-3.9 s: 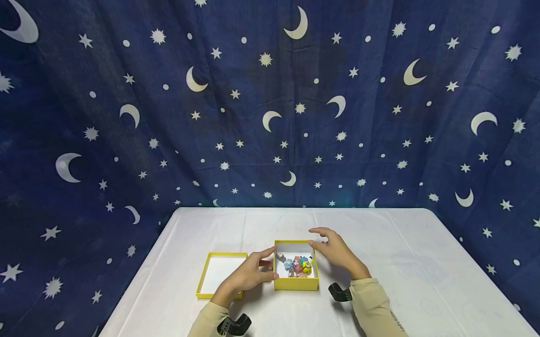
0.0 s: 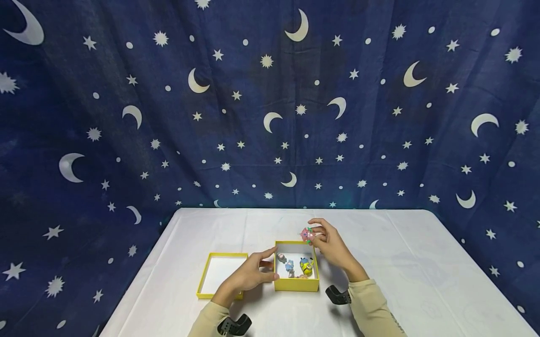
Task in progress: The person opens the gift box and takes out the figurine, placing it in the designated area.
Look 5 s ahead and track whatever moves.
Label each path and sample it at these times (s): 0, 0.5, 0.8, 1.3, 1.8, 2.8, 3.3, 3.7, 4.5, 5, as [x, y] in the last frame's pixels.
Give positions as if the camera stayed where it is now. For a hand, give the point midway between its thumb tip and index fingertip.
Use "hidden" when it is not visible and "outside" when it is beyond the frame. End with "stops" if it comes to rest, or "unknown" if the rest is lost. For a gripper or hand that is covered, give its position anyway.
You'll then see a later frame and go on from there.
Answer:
pink and green figurine: [307, 235] [310, 233] [311, 233] [320, 226] [326, 225] [339, 227] [345, 229] [347, 231] [348, 244] [348, 245]
right hand: [312, 232] [312, 235] [310, 233] [319, 224] [325, 224] [340, 225] [345, 226] [348, 229] [348, 242] [349, 244]

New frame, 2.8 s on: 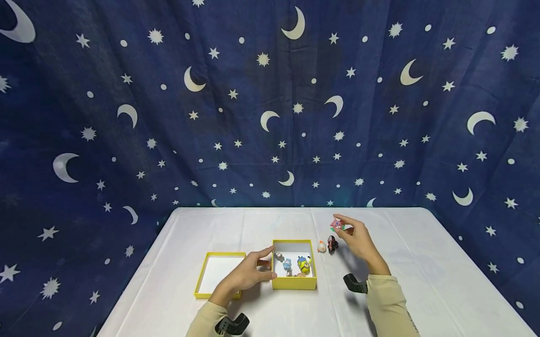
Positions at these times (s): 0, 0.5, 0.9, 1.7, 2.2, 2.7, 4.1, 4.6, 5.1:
pink and green figurine: [337, 226] [342, 228] [345, 229] [345, 242] stops
right hand: [337, 223] [342, 225] [346, 227] [346, 240] [346, 242] [347, 232] [312, 240] [303, 254] [301, 268]

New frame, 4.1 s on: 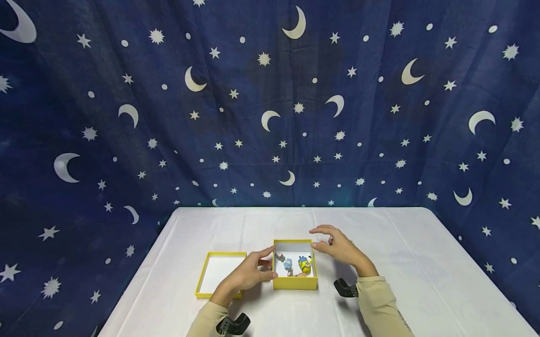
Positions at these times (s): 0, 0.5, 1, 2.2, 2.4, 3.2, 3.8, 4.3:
peach and brown figurine: [301, 275] [301, 275] [301, 275] [302, 274] [300, 271] [299, 254] [304, 242] [308, 236]
right hand: [313, 240] [304, 254] [302, 268] [304, 279] [302, 276] [301, 255] [304, 243] [308, 236]

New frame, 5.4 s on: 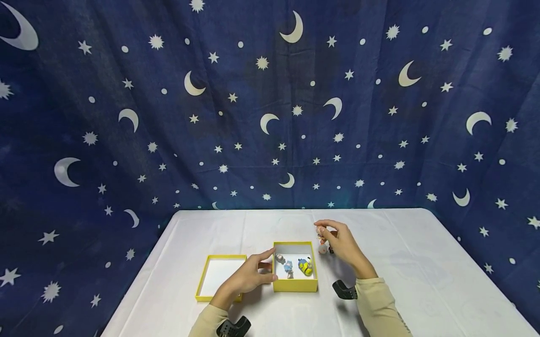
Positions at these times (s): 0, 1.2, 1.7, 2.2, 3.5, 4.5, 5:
peach and brown figurine: [321, 231] [339, 228] [347, 230] [356, 234] [359, 244] stops
right hand: [319, 227] [336, 227] [346, 229] [356, 232] [360, 241] [364, 242] [362, 236]

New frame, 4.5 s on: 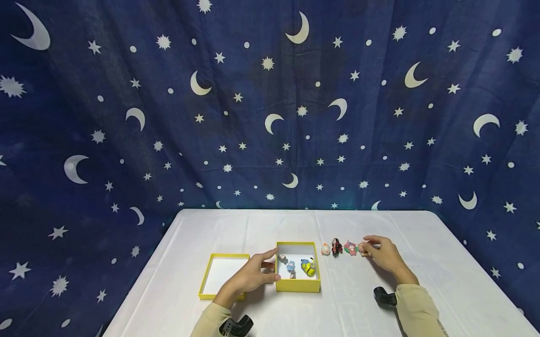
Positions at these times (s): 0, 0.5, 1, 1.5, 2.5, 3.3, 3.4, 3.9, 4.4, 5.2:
right hand: [367, 243] [366, 238] [355, 236] [342, 240] [320, 248] [305, 249] [303, 250] [294, 250] [285, 254] [285, 263]

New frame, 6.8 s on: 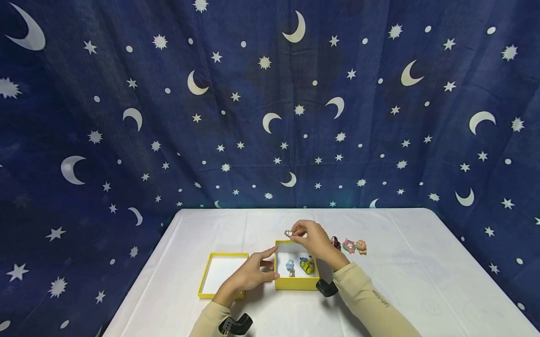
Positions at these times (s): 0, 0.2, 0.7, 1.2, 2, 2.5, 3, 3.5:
small gray figurine: [289, 233] [289, 233] [289, 234] [292, 232] [300, 230] [305, 231] [310, 234] [317, 234]
right hand: [292, 238] [292, 235] [294, 235] [294, 233] [305, 230] [306, 228] [311, 232] [318, 237]

